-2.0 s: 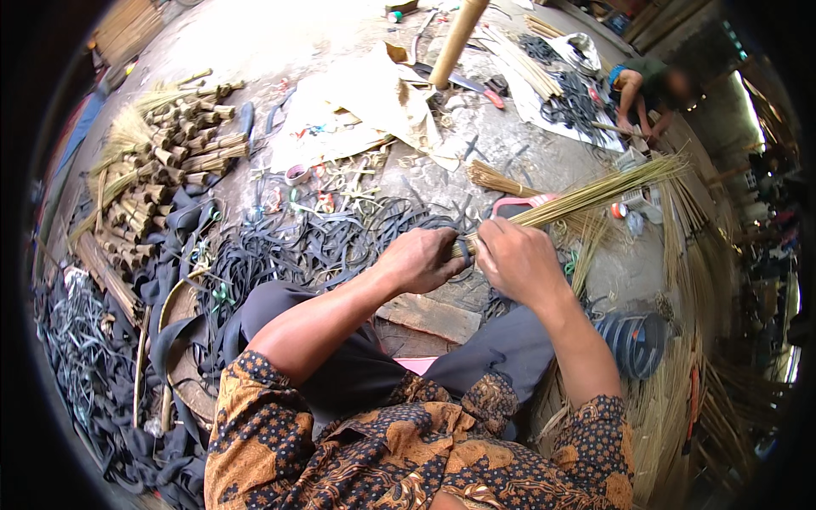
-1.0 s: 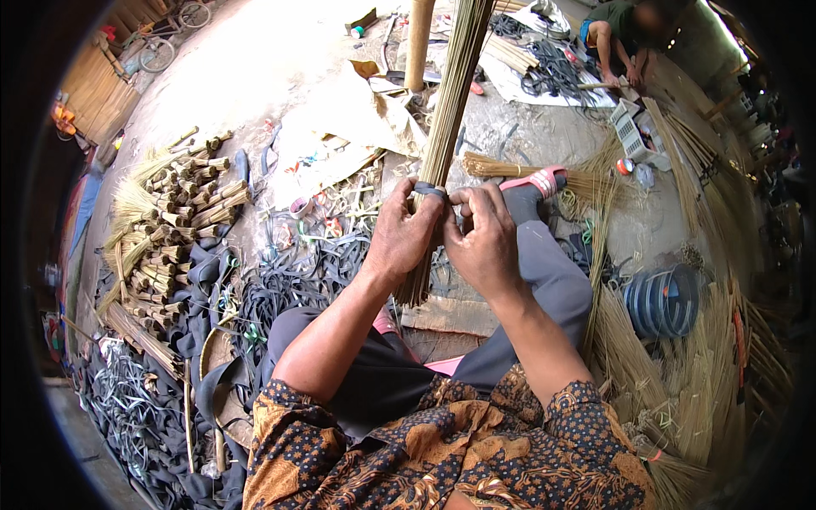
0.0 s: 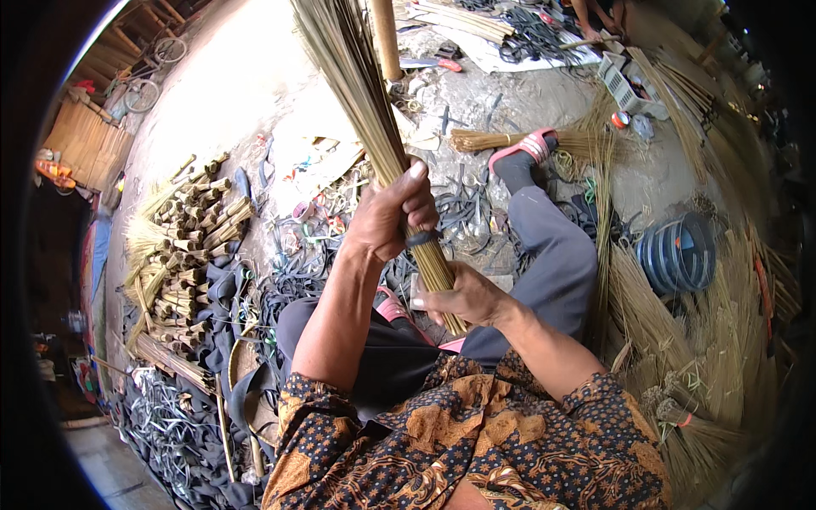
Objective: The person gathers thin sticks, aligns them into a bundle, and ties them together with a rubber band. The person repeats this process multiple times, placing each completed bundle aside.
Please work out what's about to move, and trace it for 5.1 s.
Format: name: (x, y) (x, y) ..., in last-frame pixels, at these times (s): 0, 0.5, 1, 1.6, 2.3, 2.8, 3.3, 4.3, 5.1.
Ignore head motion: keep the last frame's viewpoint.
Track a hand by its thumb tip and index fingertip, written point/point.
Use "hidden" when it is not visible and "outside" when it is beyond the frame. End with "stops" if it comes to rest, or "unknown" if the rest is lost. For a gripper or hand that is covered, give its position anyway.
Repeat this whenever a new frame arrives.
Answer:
bundle of thin sticks: (377, 138) (401, 126) (457, 109) (389, 164) (400, 204) (184, 185) (149, 299) stops
black rubber strip: (422, 237) (451, 250) (475, 262) (445, 267) hidden hidden hidden hidden hidden
left hand: (418, 160)/(417, 173) (471, 174)/(458, 196) (499, 203)/(493, 206) (438, 170)/(431, 184) (460, 269)/(451, 271) (243, 198)/(241, 199) (267, 227)/(274, 226) (374, 163)/(373, 176) (347, 169)/(347, 172)
right hand: (418, 304)/(421, 298) (435, 287)/(446, 285) (452, 287)/(457, 286) (501, 270)/(505, 245) (564, 266)/(563, 261) (568, 257)/(565, 255) (559, 256)/(561, 254) (560, 262)/(563, 260) (625, 297)/(631, 295)

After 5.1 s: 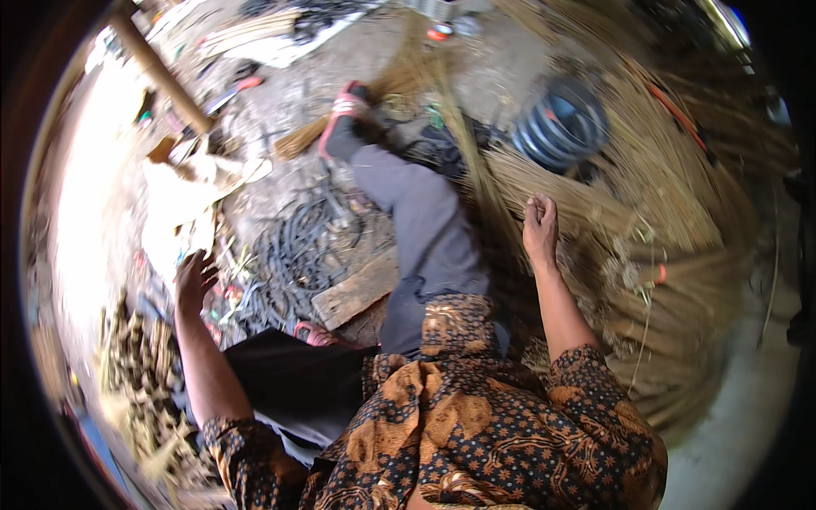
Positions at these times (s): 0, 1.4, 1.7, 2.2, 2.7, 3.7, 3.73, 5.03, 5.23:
bundle of thin sticks: hidden (640, 404) (646, 406) (664, 299) (555, 173) (563, 119) (540, 109) (261, 134) (370, 76)
left hand: (199, 251)/(204, 251) (242, 184)/(244, 191) (244, 185)/(245, 192) (266, 173)/(265, 176) (531, 190)/(557, 142) (215, 165)/(223, 141) (242, 158)/(253, 139) (300, 116)/(291, 110) (365, 199)/(308, 115)
right hand: (527, 200)/(533, 193) (598, 405)/(594, 410) (636, 401)/(627, 406) (629, 306)/(648, 296) (501, 288)/(497, 241) (534, 239)/(535, 212) (517, 241)/(517, 214) (312, 241)/(303, 217) (322, 133)/(329, 125)

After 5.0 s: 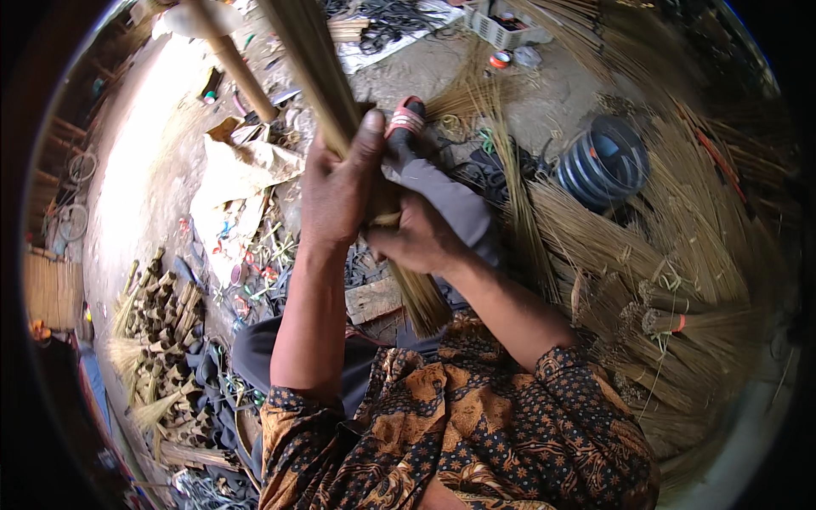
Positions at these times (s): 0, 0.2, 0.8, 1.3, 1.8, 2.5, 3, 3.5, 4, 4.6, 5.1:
bundle of thin sticks: (344, 134) (435, 104) (384, 169) (240, 166) (368, 225) (374, 229) (360, 226) (340, 202) (392, 190) (364, 193) (331, 204)
small bunch of loose sticks: hidden hidden hidden hidden hidden hidden (393, 214) (529, 145) (512, 183) stops
left hand: (376, 126)/(366, 119) (419, 200)/(379, 126) (249, 260)/(241, 250) (289, 242)/(288, 253) (404, 270)/(401, 276) (391, 269)/(395, 273) (388, 268)/(392, 275) (374, 247)/(370, 256) (411, 258)/(403, 260) (405, 254)/(400, 238) (403, 255)/(390, 239)
right hand: (366, 229)/(362, 209) (390, 143)/(397, 137) (635, 134)/(623, 132) (349, 210)/(356, 191) (379, 262)/(385, 270) (386, 260)/(398, 256) (390, 249)/(400, 253) (516, 182)/(524, 188) (450, 167)/(457, 144) (351, 241)/(346, 233) (358, 257)/(355, 249)

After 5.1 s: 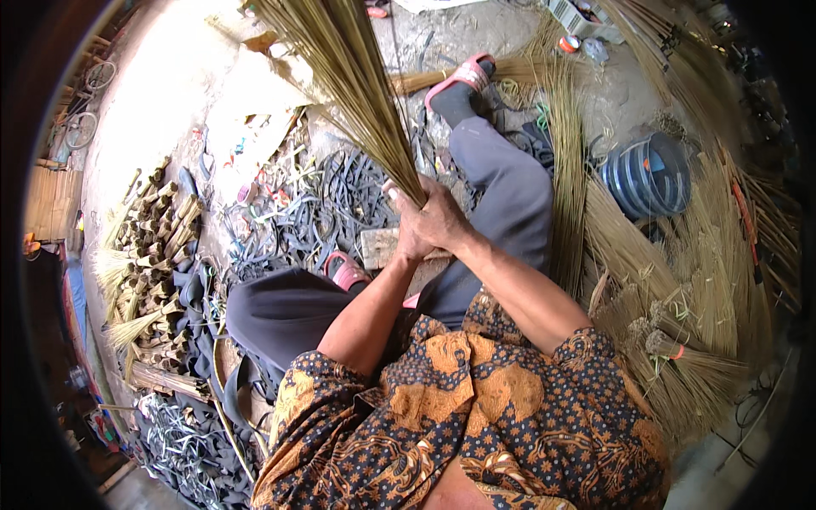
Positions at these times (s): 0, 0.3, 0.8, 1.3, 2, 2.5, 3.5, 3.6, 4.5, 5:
bundle of thin sticks: (380, 134) (420, 129) (500, 103) (466, 96) (454, 69) (296, 111) (338, 66) (361, 53) (399, 72) (482, 142)
black rubber strip: hidden hidden hidden hidden hidden (418, 196) (411, 181) (398, 179) (360, 166) (400, 221)
left hand: (443, 207)/(431, 187) (448, 212)/(434, 193) (483, 229)/(470, 228) (460, 221)/(451, 219) (435, 218)/(422, 206) (310, 160)/(297, 167) (324, 167)/(305, 165) (334, 163)/(314, 160) (354, 168)/(341, 168) (416, 269)/(406, 264)
right hand: (398, 198)/(396, 189) (411, 195)/(407, 185) (454, 143)/(441, 132) (425, 141)/(414, 137) (412, 136)/(397, 147) (412, 202)/(415, 204) (404, 186)/(409, 181) (395, 182)/(398, 179) (379, 177)/(384, 192) (399, 192)/(393, 188)

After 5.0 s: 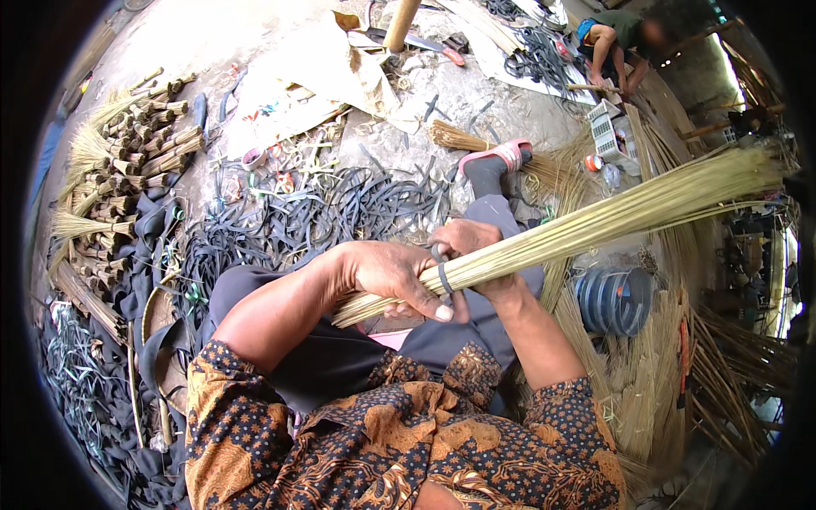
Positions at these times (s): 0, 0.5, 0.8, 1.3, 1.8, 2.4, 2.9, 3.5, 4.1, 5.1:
bundle of thin sticks: (548, 242) (517, 176) (499, 161) (520, 177) (537, 158) (506, 126) (536, 166) (494, 158) (460, 94) (413, 103)
black rubber strip: (442, 272) (414, 194) (416, 203) (440, 223) (431, 199) (438, 209) (438, 218) (430, 211) (420, 168) (425, 221)
left hand: (453, 320)/(437, 312) (415, 227)/(407, 223) (406, 210)/(402, 201) (443, 248)/(433, 237) (436, 226)/(418, 205) (436, 195)/(427, 215) (448, 233)/(425, 222) (442, 226)/(424, 220) (429, 170)/(428, 183) (450, 144)/(442, 154)
right hand: (445, 244)/(442, 238) (416, 202)/(419, 209) (427, 210)/(418, 216) (454, 232)/(442, 219) (444, 215)/(434, 216) (477, 257)/(470, 265) (473, 231)/(475, 220) (454, 220)/(458, 221) (437, 192)/(449, 184) (393, 271)/(407, 272)

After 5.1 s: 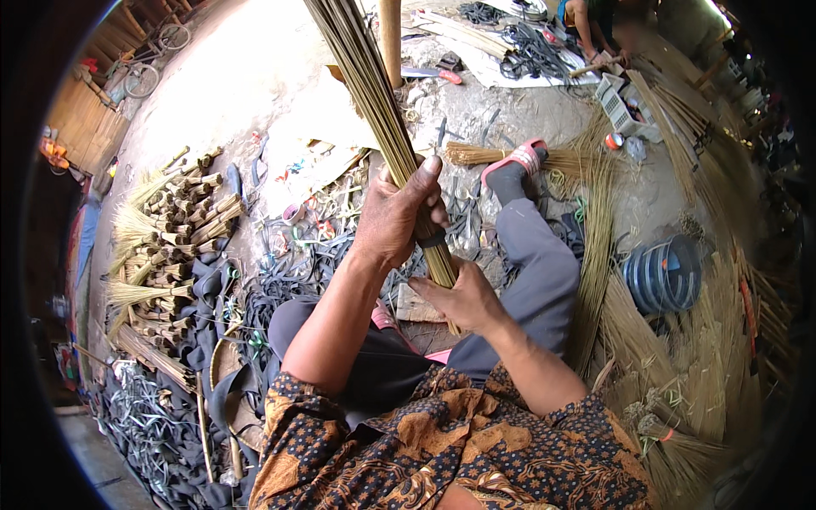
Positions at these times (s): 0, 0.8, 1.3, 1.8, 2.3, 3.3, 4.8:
bundle of thin sticks: (393, 140) (382, 190) (315, 156) hidden hidden hidden hidden
bundle of thin sticks: hidden hidden hidden hidden hidden outside (581, 232)
left hand: (428, 166)/(428, 177) (447, 259)/(440, 272) (380, 228)/(370, 222) (113, 219)/(125, 203) (381, 170)/(376, 175) (396, 168)/(386, 173) (622, 179)/(617, 180)
right hand: (416, 288)/(431, 287) (543, 281)/(540, 273) (553, 277)/(548, 275) (540, 277)/(538, 272) (644, 410)/(647, 410) outside (537, 315)/(555, 293)

